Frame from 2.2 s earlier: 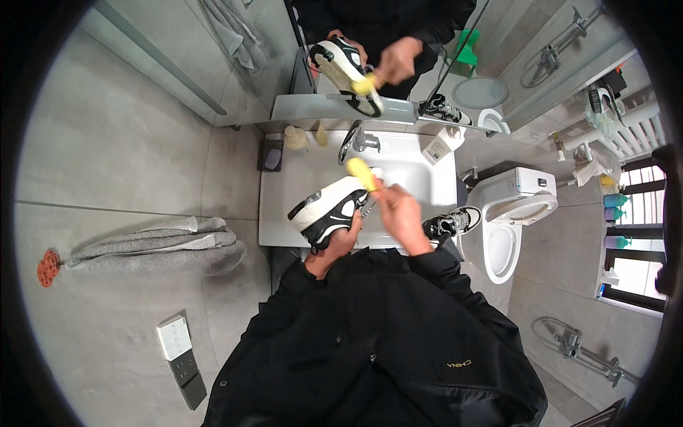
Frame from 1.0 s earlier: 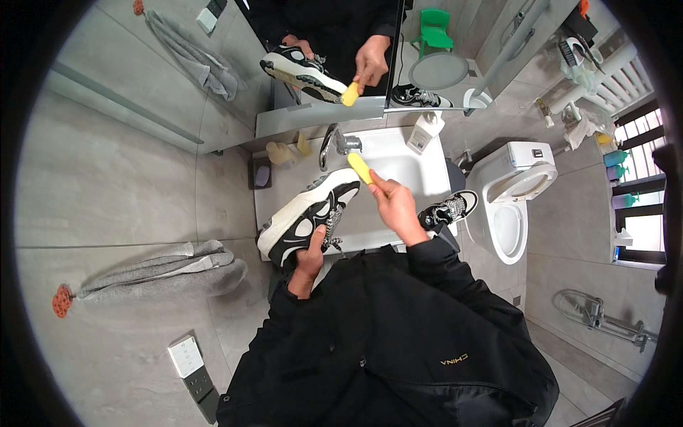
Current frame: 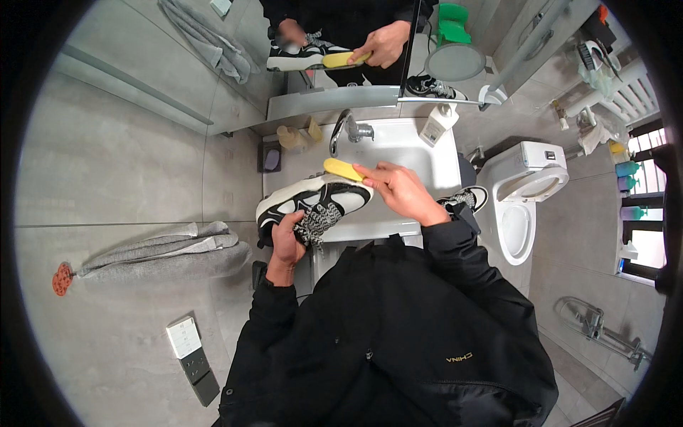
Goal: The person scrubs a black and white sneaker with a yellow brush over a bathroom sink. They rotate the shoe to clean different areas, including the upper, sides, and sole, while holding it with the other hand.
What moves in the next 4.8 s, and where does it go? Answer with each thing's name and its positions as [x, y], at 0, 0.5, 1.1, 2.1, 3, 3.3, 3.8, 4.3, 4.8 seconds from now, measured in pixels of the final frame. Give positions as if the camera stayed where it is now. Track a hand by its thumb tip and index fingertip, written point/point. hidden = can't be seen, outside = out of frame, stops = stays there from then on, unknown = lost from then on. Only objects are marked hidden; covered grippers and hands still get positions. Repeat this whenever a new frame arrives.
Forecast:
black and white sneaker: [312, 206] [310, 206] [313, 198] [308, 209] [316, 201] [321, 199] [329, 187] [329, 177] [331, 178]
yellow shoe brush: [348, 172] [365, 180] [362, 179] [371, 179] [357, 201] [367, 162] [377, 151] [374, 165] [371, 164]
left hand: [292, 209]/[304, 202] [286, 210]/[301, 197] [287, 211]/[298, 203] [314, 236]/[308, 208] [291, 201]/[307, 196] [294, 197]/[311, 191] [304, 185]/[318, 181] [306, 177]/[319, 171] [309, 178]/[322, 172]
right hand: [375, 185]/[363, 168] [377, 190]/[370, 168] [376, 191]/[372, 167] [377, 198]/[377, 176] [385, 196]/[367, 183] [389, 184]/[371, 172] [396, 178]/[375, 163] [395, 178]/[377, 165] [396, 180]/[375, 169]

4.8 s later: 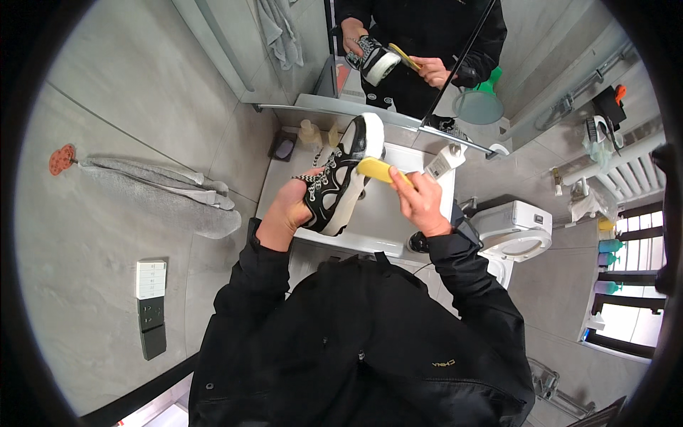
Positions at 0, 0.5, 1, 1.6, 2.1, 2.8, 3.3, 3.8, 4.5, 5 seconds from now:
black and white sneaker: [343, 175] [345, 179] [322, 165] [315, 184] [327, 170] [316, 161] [308, 169] [294, 163] [277, 154] [279, 156]
yellow shoe brush: [382, 173] [387, 168] [391, 175] [361, 186] [340, 203] [351, 164] [344, 159] [327, 164] [315, 171] [314, 182]
left hand: [323, 169]/[337, 167] [327, 168]/[342, 167] [321, 200]/[319, 176] [303, 178]/[292, 182] [310, 174]/[306, 163] [305, 166]/[298, 161] [294, 171]/[289, 166] [281, 170]/[275, 169] [282, 172]/[272, 179] [282, 172]/[272, 176]
right hand: [399, 194]/[385, 177] [403, 184]/[396, 164] [395, 192]/[398, 170] [378, 203]/[371, 180] [369, 207]/[357, 186] [370, 200]/[350, 179] [362, 188]/[349, 167] [345, 192]/[332, 171] [328, 204]/[326, 178] [328, 212]/[324, 187]

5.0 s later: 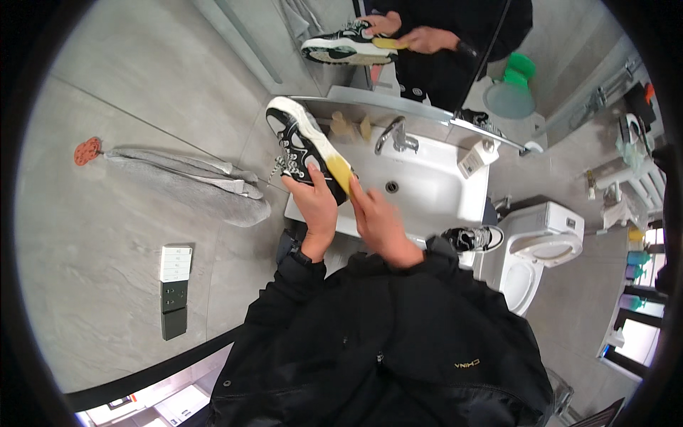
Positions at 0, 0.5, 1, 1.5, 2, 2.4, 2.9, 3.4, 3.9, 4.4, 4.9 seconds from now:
black and white sneaker: [307, 147] [299, 155] [319, 167] [315, 173] [317, 167] [311, 159] [312, 169] [329, 186] [322, 181] [335, 189] [333, 183]
yellow shoe brush: [343, 174] [351, 192] [344, 173] [359, 203] [356, 180] [362, 198] [347, 176] [359, 166] [354, 185] [347, 162] [363, 194]
left hand: [310, 163]/[300, 167] [299, 164]/[290, 169] [309, 171]/[306, 175] [304, 169]/[310, 170] [311, 171]/[306, 174] [313, 173]/[301, 172] [301, 168]/[302, 171] [321, 169]/[332, 173] [311, 169]/[324, 173] [315, 170]/[324, 172] [308, 169]/[318, 167]
right hand: [356, 204]/[353, 180] [360, 205]/[356, 181] [366, 214]/[358, 189] [372, 218]/[364, 194] [376, 216]/[370, 190] [370, 209]/[366, 186] [374, 218]/[365, 189] [370, 196]/[369, 172] [367, 206]/[361, 180] [368, 206]/[362, 179] [375, 210]/[367, 184]

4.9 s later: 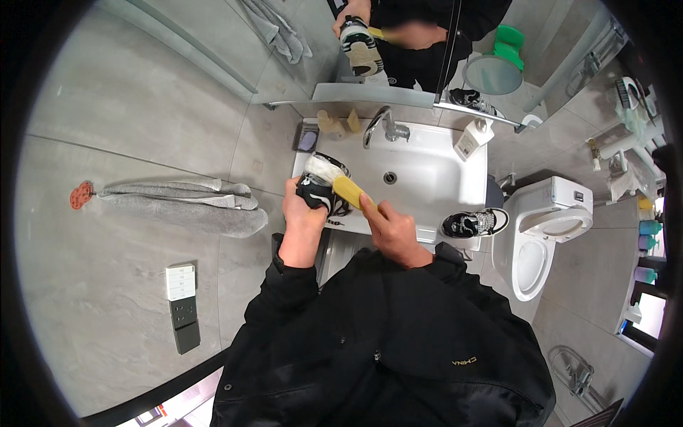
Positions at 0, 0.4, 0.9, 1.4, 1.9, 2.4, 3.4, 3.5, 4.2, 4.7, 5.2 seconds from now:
black and white sneaker: [322, 185] [326, 190] [297, 180] [329, 195] [326, 189] [328, 188] [322, 180] [322, 183] [346, 211] [359, 196] [360, 199]
yellow shoe brush: [351, 193] [347, 172] [339, 172] [342, 173] [344, 181] [380, 179] [396, 168] [396, 167] [399, 182] [395, 164] [387, 166]
left hand: [296, 174]/[306, 171] [298, 180]/[309, 177] [295, 170]/[311, 179] [303, 176]/[314, 175] [300, 169]/[311, 165] [311, 186]/[311, 180] [293, 160]/[300, 173] [292, 162]/[299, 175] [326, 196]/[334, 195] [364, 204]/[369, 194] [383, 209]/[383, 199]
right hand: [366, 208]/[352, 183] [359, 199]/[356, 174] [357, 199]/[350, 175] [361, 202]/[354, 179] [362, 203]/[356, 181] [384, 199]/[385, 178] [403, 187]/[398, 169] [404, 187]/[400, 169] [410, 191]/[397, 180] [404, 192]/[402, 172] [394, 193]/[390, 173]

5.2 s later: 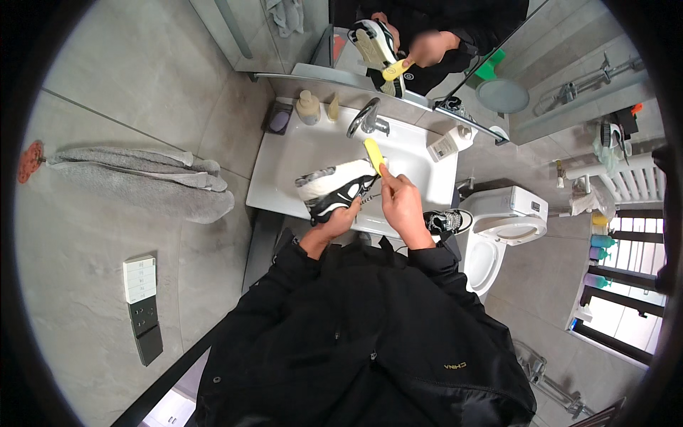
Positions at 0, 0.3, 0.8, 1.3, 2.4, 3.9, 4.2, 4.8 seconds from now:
black and white sneaker: [336, 189] [338, 190] [337, 190] [341, 189] [329, 192] [324, 191] stops
yellow shoe brush: [377, 159] [371, 159] [377, 161] [358, 163] [368, 165] [391, 165] [391, 167] [366, 168]
left hand: [360, 201]/[359, 191] [360, 200]/[358, 186] [360, 203]/[360, 192] [362, 205]/[364, 197] [344, 207]/[346, 202] [335, 206]/[333, 188] stops
right hand: [381, 187]/[379, 167] [378, 186]/[375, 168] [383, 185]/[381, 166] [377, 191]/[373, 171] [379, 197]/[374, 179] [393, 190]/[395, 172] [388, 191]/[387, 174] [374, 198]/[371, 179]

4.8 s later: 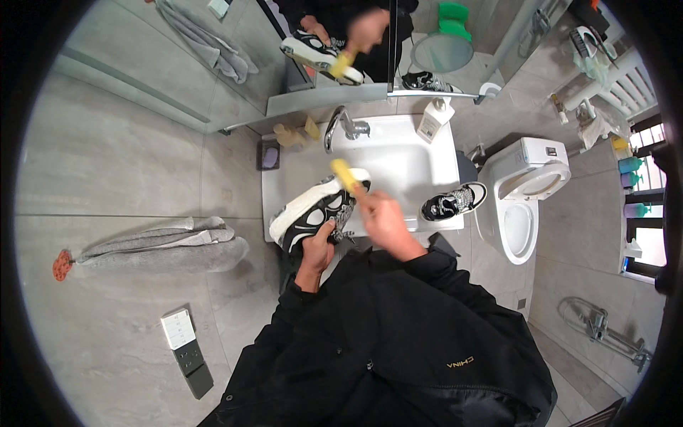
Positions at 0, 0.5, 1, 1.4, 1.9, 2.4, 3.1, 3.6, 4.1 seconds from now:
black and white sneaker: [317, 210] [317, 212] [321, 210] [329, 200] [329, 195] [325, 195] [302, 184] [301, 188] [294, 197]
yellow shoe brush: [347, 178] [359, 172] [345, 177] [308, 195] [309, 186] [325, 175] [314, 175] [313, 159] [312, 167]
left hand: [332, 222]/[327, 208] [336, 221]/[334, 206] [342, 218]/[343, 208] [349, 216]/[351, 215] [352, 217]/[353, 207] [350, 210]/[345, 206] [280, 185]/[299, 184] [315, 189]/[320, 188] [333, 213]/[325, 201]
right hand: [364, 204]/[355, 187] [360, 203]/[353, 187] [358, 203]/[353, 184] [335, 224]/[321, 205] [336, 216]/[324, 192] [346, 205]/[333, 183] [336, 204]/[322, 183] [339, 190]/[325, 170] [334, 196]/[323, 175]

